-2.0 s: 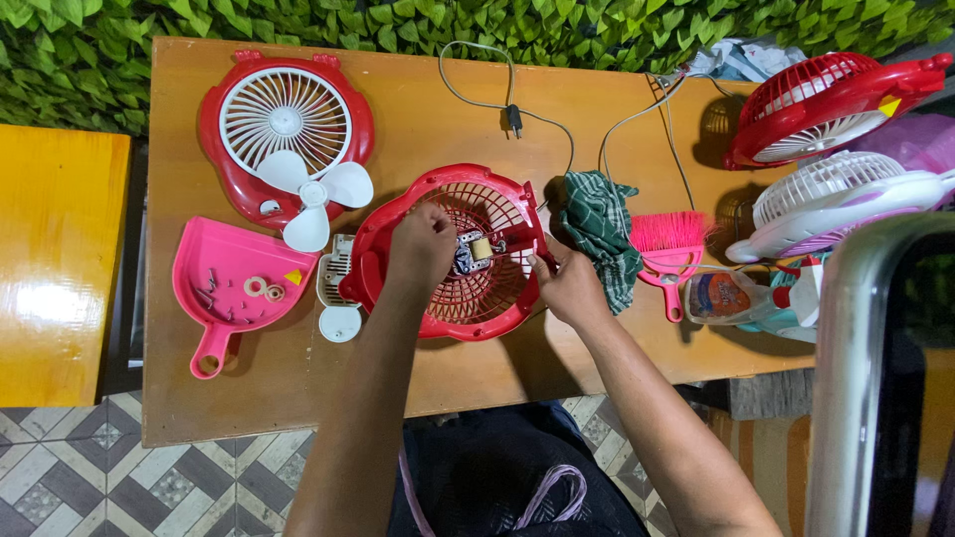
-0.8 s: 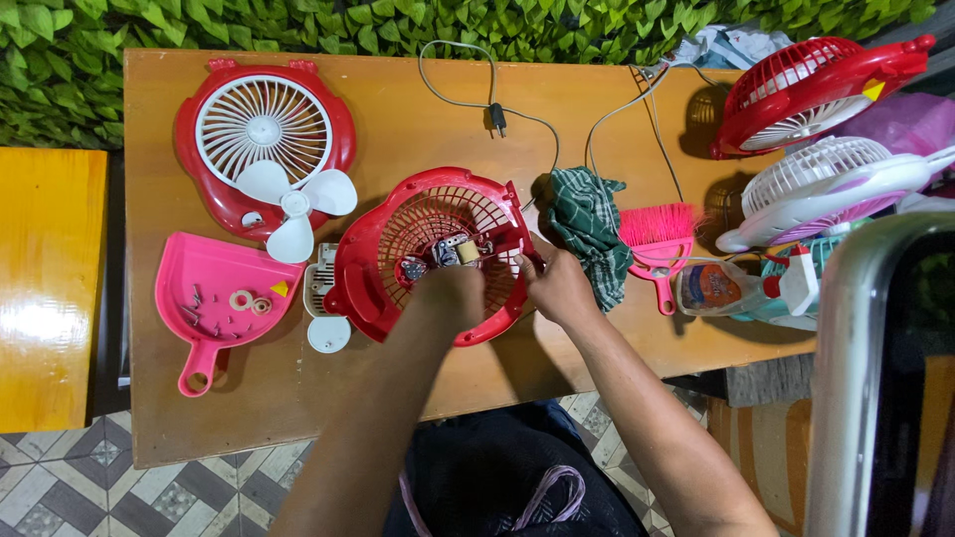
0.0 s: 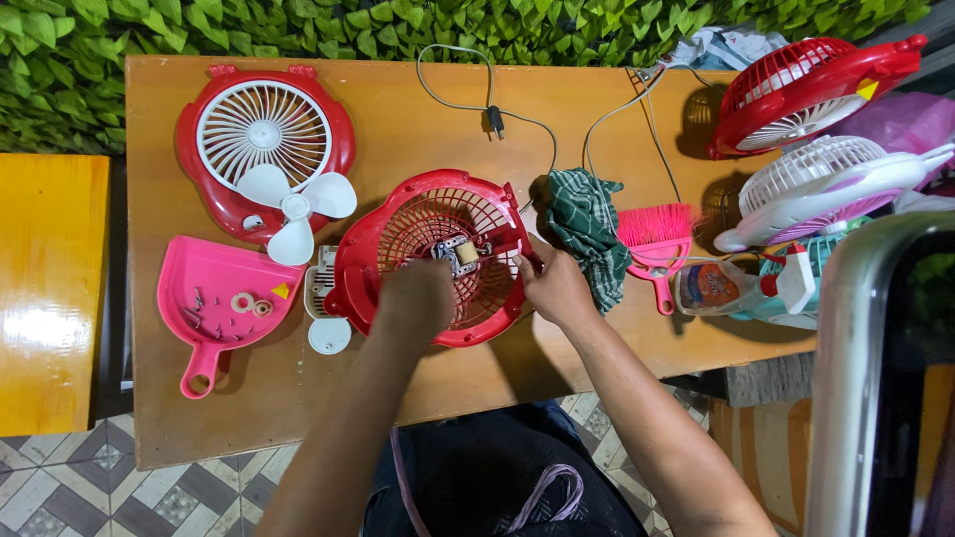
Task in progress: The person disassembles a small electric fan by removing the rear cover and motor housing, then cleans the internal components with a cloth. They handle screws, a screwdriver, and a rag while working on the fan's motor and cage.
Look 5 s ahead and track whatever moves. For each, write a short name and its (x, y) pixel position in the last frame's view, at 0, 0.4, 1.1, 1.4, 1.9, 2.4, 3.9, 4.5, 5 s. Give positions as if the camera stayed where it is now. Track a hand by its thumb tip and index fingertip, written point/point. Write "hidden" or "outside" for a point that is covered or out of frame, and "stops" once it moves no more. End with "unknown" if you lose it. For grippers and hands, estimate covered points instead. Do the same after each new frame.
red rear fan cage with motor: (437, 258) (438, 259) (435, 257) (432, 259) (422, 255) (433, 265) (427, 278) stops
left hand: (443, 283)/(440, 280) (503, 236)/(503, 237) (515, 263)/(512, 241) (448, 302)/(450, 300) (509, 217)/(504, 209) (433, 264)/(419, 228) (382, 319)/(357, 328) stops
right hand: (516, 259)/(514, 239) (518, 257)/(515, 239) (514, 262)/(509, 248) (514, 259)/(510, 245) (510, 258)/(522, 222) (464, 279)/(462, 283) (471, 245)/(470, 232) (519, 263)/(520, 262) (473, 242)/(478, 244)

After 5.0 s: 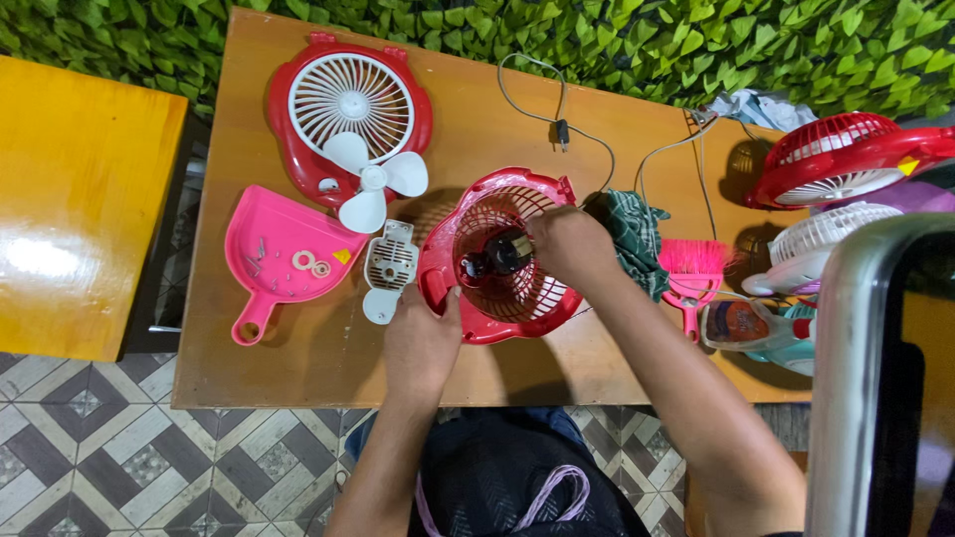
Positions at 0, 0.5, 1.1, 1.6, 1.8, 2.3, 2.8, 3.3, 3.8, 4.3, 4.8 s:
left hand: (455, 289)/(423, 294) (459, 291)/(425, 293) (456, 290)/(422, 294) (455, 291)/(421, 297) (460, 293)/(420, 286) (459, 293)/(420, 288) (456, 291)/(424, 305) (454, 291)/(420, 300) (459, 291)/(419, 301) (526, 310)/(526, 317) (490, 227)/(494, 231)
right hand: (538, 233)/(541, 235) (539, 238)/(531, 225) (554, 264)/(558, 256) (558, 279)/(557, 272) (532, 235)/(531, 229) (556, 271)/(558, 267) (587, 232)/(586, 230) (506, 194)/(499, 196) (577, 266)/(578, 260) (531, 360)/(526, 343) (555, 320)/(542, 312)

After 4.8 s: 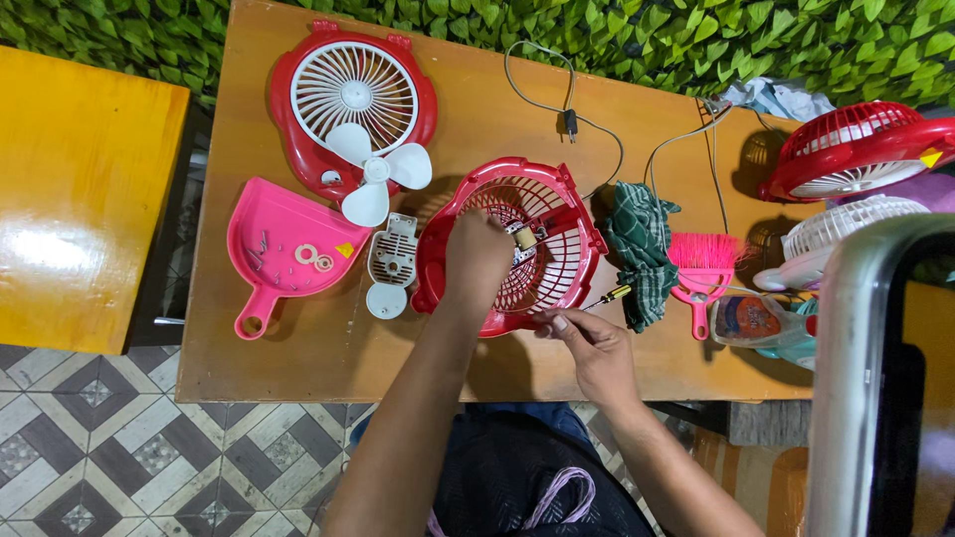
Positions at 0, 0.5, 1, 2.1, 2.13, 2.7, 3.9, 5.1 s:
left hand: (493, 225)/(497, 229) (569, 266)/(563, 260) (440, 245)/(433, 246) (461, 295)/(428, 290) (461, 295)/(428, 291) (419, 346)/(381, 317) (446, 290)/(386, 263) (449, 294)/(384, 269)
right hand: (558, 321)/(545, 313) (547, 269)/(547, 230) (531, 252)/(529, 237) (548, 198)/(539, 209) (557, 192)/(547, 202) (398, 401)/(374, 354) (508, 240)/(512, 237) (506, 217)/(506, 224)

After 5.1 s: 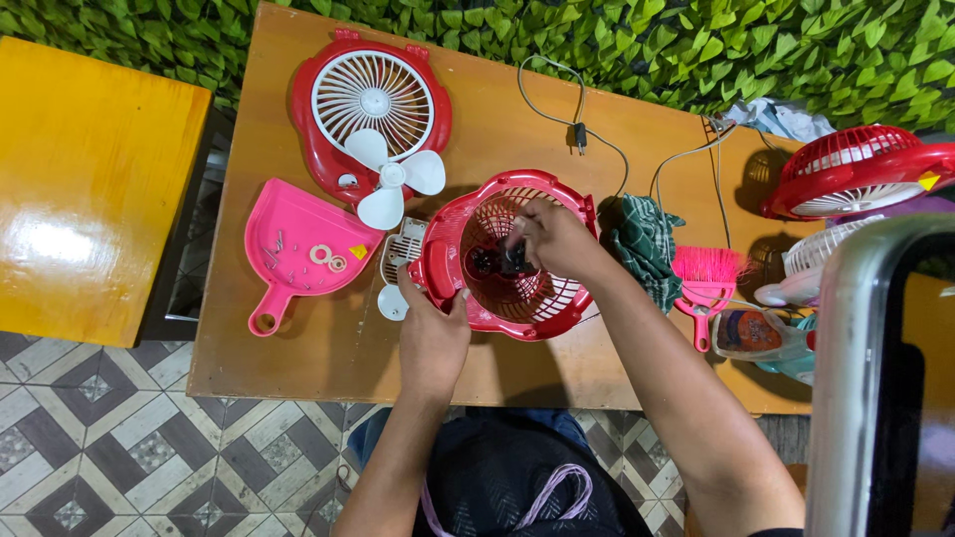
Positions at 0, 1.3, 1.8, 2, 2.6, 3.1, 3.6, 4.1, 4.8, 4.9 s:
red rear fan cage with motor: (509, 254) (509, 251) (511, 250) (510, 250) (513, 252) (518, 253) (518, 253) (521, 254) (526, 270) (524, 273)
green checked cloth: (643, 248) (643, 248) (643, 248) (643, 248) (643, 248) (685, 228) (668, 249) (720, 279) (546, 287) (541, 299)
left hand: (464, 293)/(401, 267) (512, 265)/(511, 242) (515, 263)/(513, 251) (512, 264)/(512, 250) (512, 270)/(511, 238) (379, 316)/(365, 286) (429, 340)/(413, 319) (474, 298)/(472, 289) (478, 311)/(483, 312) (477, 312)/(479, 313)
right hand: (520, 221)/(519, 228) (528, 228)/(523, 225) (563, 193)/(560, 191) (658, 151)/(660, 158) (711, 133)/(773, 83) (620, 275)/(653, 241) (648, 273)/(659, 262) (702, 260)/(723, 267) (530, 317)/(546, 277) (538, 325)/(551, 292)

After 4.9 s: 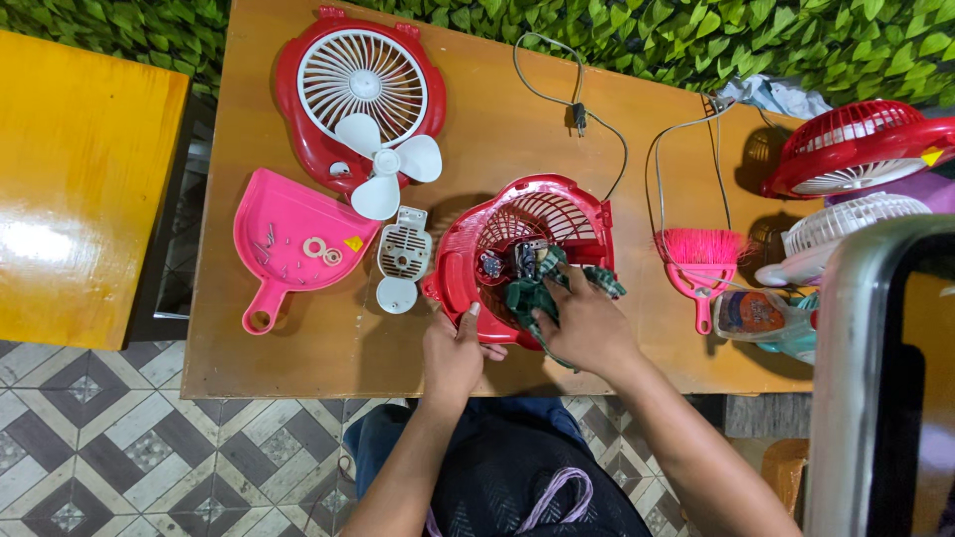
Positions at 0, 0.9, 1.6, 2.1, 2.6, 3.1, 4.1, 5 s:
green checked cloth: (549, 294) (504, 328) (542, 265) (582, 284) (510, 359) (489, 379) (447, 319) (495, 257)
left hand: (475, 304)/(476, 305) (471, 309)/(475, 305) (466, 310)/(469, 306) (467, 311)/(465, 301) (474, 316)/(475, 301) (461, 325)/(457, 300) (462, 322)/(469, 303) (468, 327)/(469, 308)
right hand: (538, 315)/(550, 281) (519, 309)/(503, 291) (543, 246)/(542, 235) (559, 241)/(557, 221) (536, 255)/(531, 228) (513, 369)/(503, 335) (457, 319)/(443, 284) (500, 252)/(491, 217)

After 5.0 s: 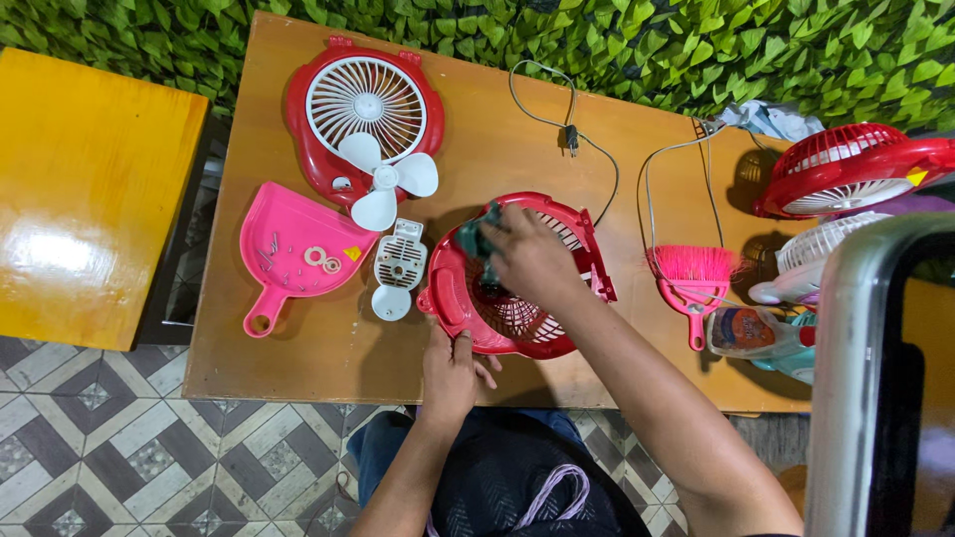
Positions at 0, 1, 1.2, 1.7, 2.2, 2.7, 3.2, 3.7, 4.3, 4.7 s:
red rear fan cage with motor: (515, 274) (520, 281) (518, 274) (518, 276) (528, 274) (528, 275) (532, 284) (532, 283) (546, 286) (555, 279)
green checked cloth: (479, 239) (588, 248) (584, 244) (613, 275) (567, 359) (595, 292) (613, 257) (554, 327) (546, 345) (526, 278)
left hand: (468, 329)/(469, 311) (468, 330)/(471, 316) (481, 315)/(483, 311) (481, 311)/(476, 297) (486, 315)/(485, 305) (492, 319)/(490, 314) (493, 324)/(492, 316) (496, 324)/(504, 317) (500, 324)/(509, 323) (490, 322)/(497, 306)
right hand: (499, 258)/(491, 225) (596, 245)/(597, 225) (592, 252)/(592, 222) (623, 283)/(620, 257) (580, 353)/(584, 334) (604, 309)/(605, 283) (570, 294)/(572, 281) (569, 332)/(558, 305) (554, 344)/(541, 321) (529, 285)/(533, 255)

